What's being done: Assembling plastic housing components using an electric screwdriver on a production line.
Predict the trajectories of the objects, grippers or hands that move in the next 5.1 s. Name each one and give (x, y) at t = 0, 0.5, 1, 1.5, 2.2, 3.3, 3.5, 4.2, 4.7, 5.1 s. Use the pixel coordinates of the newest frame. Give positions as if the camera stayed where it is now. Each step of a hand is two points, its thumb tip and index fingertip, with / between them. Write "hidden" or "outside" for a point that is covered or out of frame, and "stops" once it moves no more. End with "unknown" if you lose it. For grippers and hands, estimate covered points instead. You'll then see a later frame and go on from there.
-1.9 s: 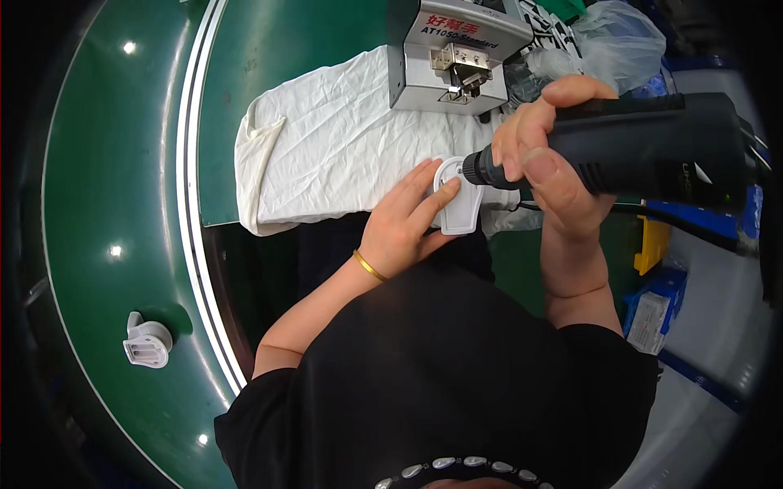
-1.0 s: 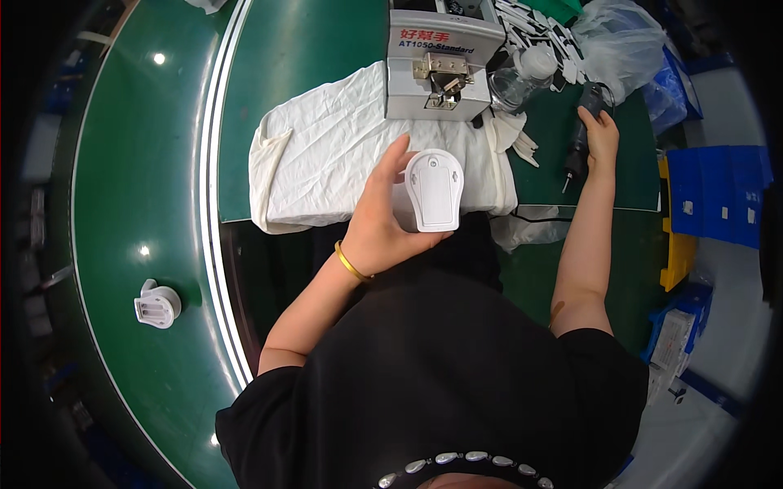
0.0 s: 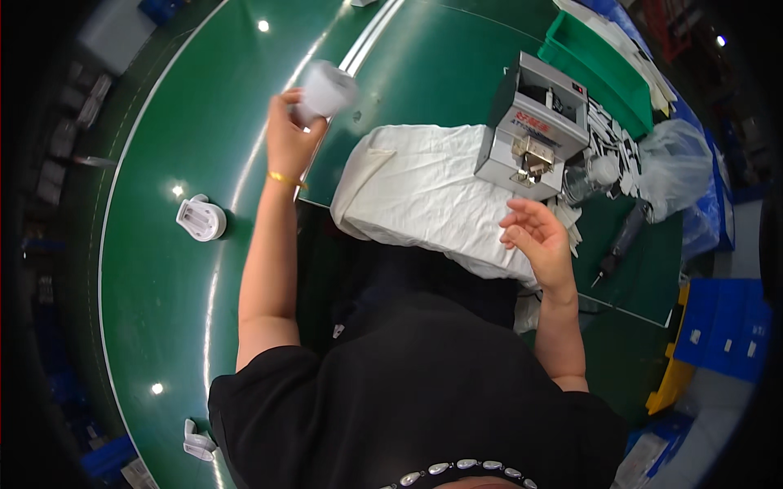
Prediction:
white plastic housing: (325, 93) (350, 63) stops
white plastic housing: (201, 218) (201, 218) (229, 236) (272, 220) (589, 275) (488, 255) (489, 255) (488, 267) (494, 255) (495, 259)
white battery cover: hidden hidden hidden hidden (607, 215) (488, 265) (487, 265) (479, 286) (489, 265) (490, 269)
left hand: (322, 113)/(300, 94) (264, 168)/(230, 147) (213, 258)/(200, 224) (251, 210)/(239, 186) (406, 240)/(421, 186) (483, 298)/(482, 215) (483, 298)/(482, 215) (471, 278)/(473, 216) (480, 286)/(494, 226) (478, 287)/(502, 242)
right hand: (509, 231)/(508, 201) (521, 239)/(519, 218) (513, 242)/(509, 220) (589, 192)/(594, 191) (614, 226)/(617, 215) (497, 255)/(495, 236) (497, 255)/(496, 235) (489, 274)/(490, 243) (570, 226)/(578, 212) (617, 226)/(617, 230)

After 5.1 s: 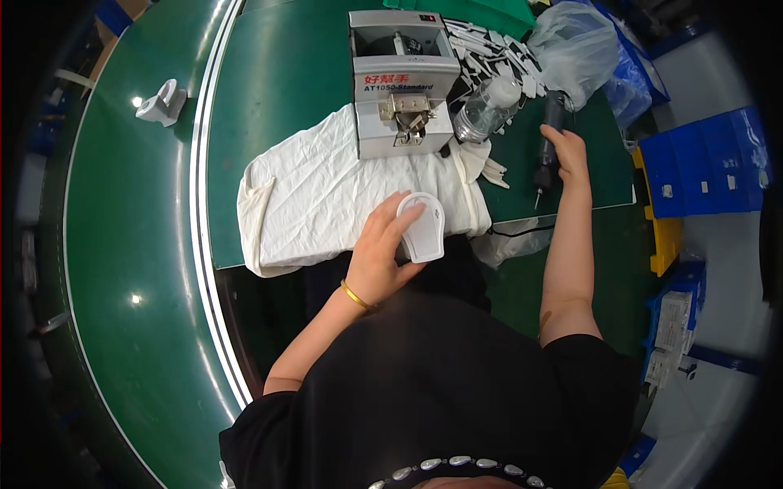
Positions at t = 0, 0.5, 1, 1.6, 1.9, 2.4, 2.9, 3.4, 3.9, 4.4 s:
dark electric screwdriver: (549, 141) (539, 40) (477, 17) (543, 115) (529, 128) (517, 129) (514, 130) (551, 112) (541, 141) (535, 142)
white cloth glove: (480, 164) (480, 164) (480, 164) (480, 164) (480, 164) (480, 164) (480, 164) (480, 164) (480, 164) (473, 202)
left hand: (422, 257)/(421, 204) (433, 259)/(437, 217) (436, 259)/(442, 220) (436, 257)/(441, 217) (437, 258)/(443, 216) (438, 257)/(441, 215) (437, 258)/(441, 215) (434, 257)/(425, 202) (433, 257)/(403, 191) (433, 255)/(401, 189)
right hand: (542, 128)/(544, 132) (501, 27)/(526, 4) (425, 39)/outside (511, 112)/(507, 44) (485, 133)/(493, 66) (467, 141)/(478, 84) (459, 143)/(473, 89) (542, 79)/(541, 81) (534, 120)/(552, 119) (467, 201)/(462, 190)

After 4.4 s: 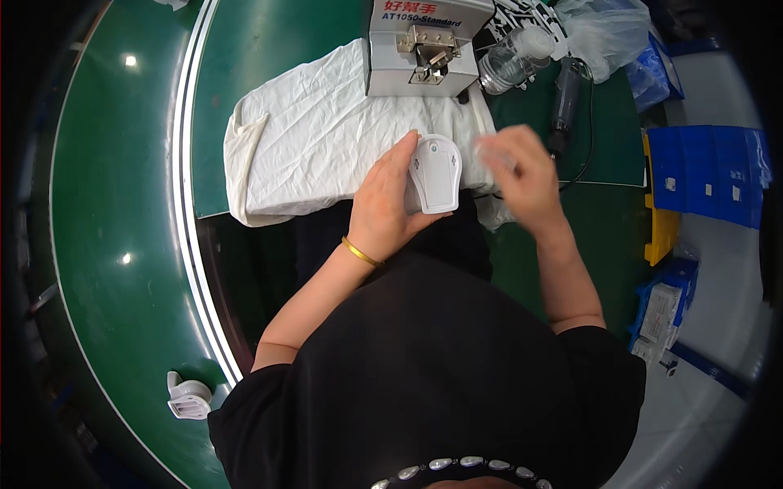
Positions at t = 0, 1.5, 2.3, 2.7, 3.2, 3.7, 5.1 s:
white cloth glove: (489, 159) (470, 207) (464, 200) (483, 175) (453, 209) (468, 159) (477, 165)
right hand: (484, 157)/(480, 144) (449, 213)/(449, 204) (441, 214)/(442, 204) (467, 172)/(468, 162) (440, 208)/(440, 198) (443, 176)/(448, 166) (451, 147)/(447, 139)

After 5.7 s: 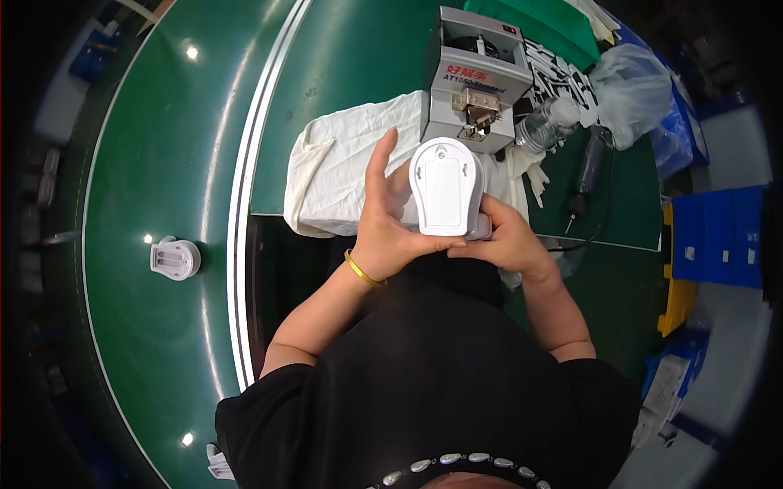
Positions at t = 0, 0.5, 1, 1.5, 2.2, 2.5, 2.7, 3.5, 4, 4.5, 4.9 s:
white plastic housing: (444, 189) (426, 186) (196, 129) (248, 84) stops
white plastic housing: (175, 258) (175, 258) (175, 258) (200, 244) (460, 212) (462, 216) (464, 224) (455, 227) (454, 227) (457, 246) (471, 236)
white battery cover: hidden hidden hidden hidden hidden (594, 117) (588, 136) (462, 233) (459, 234) (456, 264) (472, 246)
left hand: (463, 250)/(385, 130) (380, 187)/(387, 157) (230, 122)/(202, 128) (201, 269)/(178, 224) (444, 233)/(426, 195) (475, 246)/(439, 183) (474, 257)/(439, 180) (461, 256)/(434, 180) (460, 257)/(433, 181) (453, 256)/(434, 192) (474, 269)/(453, 188)
right hand: (456, 258)/(451, 199) (443, 232)/(431, 191) (460, 219)/(451, 195) (446, 220)/(437, 201) (552, 129)/(563, 126) (597, 131)/(602, 125) (596, 153)/(592, 143) (470, 226)/(464, 207) (468, 219)/(463, 196) (465, 253)/(464, 208) (482, 233)/(477, 196)

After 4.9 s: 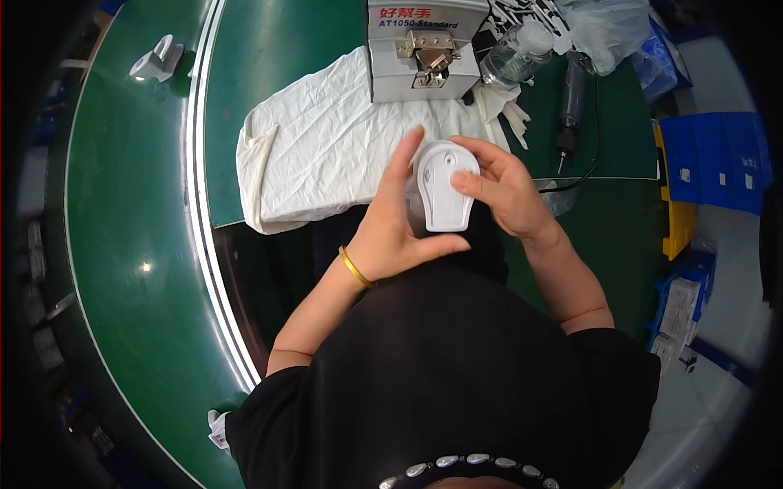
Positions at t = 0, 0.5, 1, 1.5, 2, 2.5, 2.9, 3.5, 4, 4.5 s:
dark electric screwdriver: (571, 103) (572, 103) (599, 13) outside outside (571, 4) (540, 12) (528, 24) (590, 47) (568, 94)
left hand: (454, 223)/(413, 135) (448, 213)/(431, 143) (449, 215)/(455, 159) (452, 214)/(457, 159) (442, 218)/(455, 174) (448, 217)/(460, 169) (451, 219)/(464, 170) unknown
right hand: (456, 180)/(445, 142) (566, 87)/(577, 90) outside outside outside (486, 72)/(509, 6) (466, 85)/(483, 51) (461, 86)/(477, 68) (560, 52)/(553, 13) (559, 74)/(566, 78)

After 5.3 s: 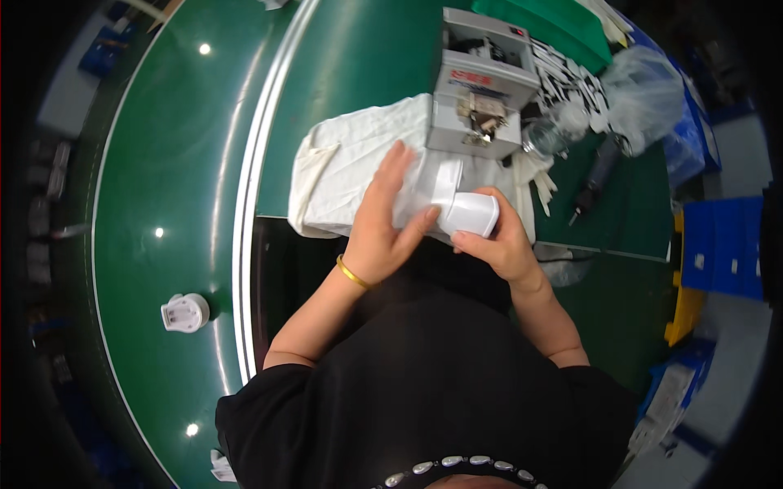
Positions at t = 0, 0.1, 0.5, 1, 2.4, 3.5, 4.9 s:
white plastic housing: (450, 198) (453, 210) (254, 97) (220, 96) stops
white plastic housing: (185, 313) (185, 313) (185, 313) (185, 313) (519, 232) (470, 232) (458, 254)
white battery cover: hidden hidden hidden hidden hidden (596, 129) (454, 265)
left hand: (424, 213)/(411, 152) (415, 223)/(426, 172) (263, 125)/(240, 108) (205, 194)/(168, 183) (476, 279)/(467, 199) (460, 264)/(446, 191) (451, 259)/(439, 196)
right hand: (455, 237)/(461, 202) (450, 234)/(452, 199) (431, 202)/(439, 167) (437, 196)/(438, 178) (512, 219)/(499, 190) (604, 137)/(613, 126) (461, 251)/(463, 213)

